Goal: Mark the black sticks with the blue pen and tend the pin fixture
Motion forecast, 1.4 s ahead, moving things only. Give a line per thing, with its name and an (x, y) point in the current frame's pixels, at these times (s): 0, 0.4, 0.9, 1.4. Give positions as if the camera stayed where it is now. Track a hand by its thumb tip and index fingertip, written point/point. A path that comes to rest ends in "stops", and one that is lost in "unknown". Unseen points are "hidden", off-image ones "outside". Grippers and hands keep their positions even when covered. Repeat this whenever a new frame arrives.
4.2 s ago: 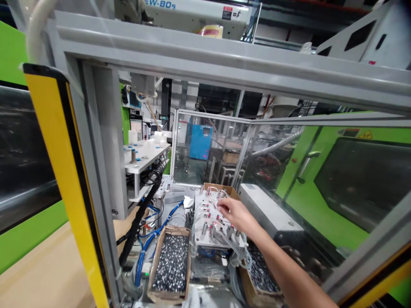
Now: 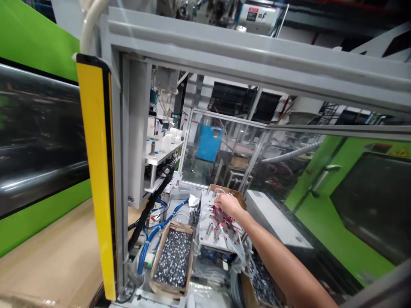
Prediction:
right hand: (218, 203)/(220, 209) (218, 204)/(216, 204) (207, 307)/outside (222, 209)/(224, 218)

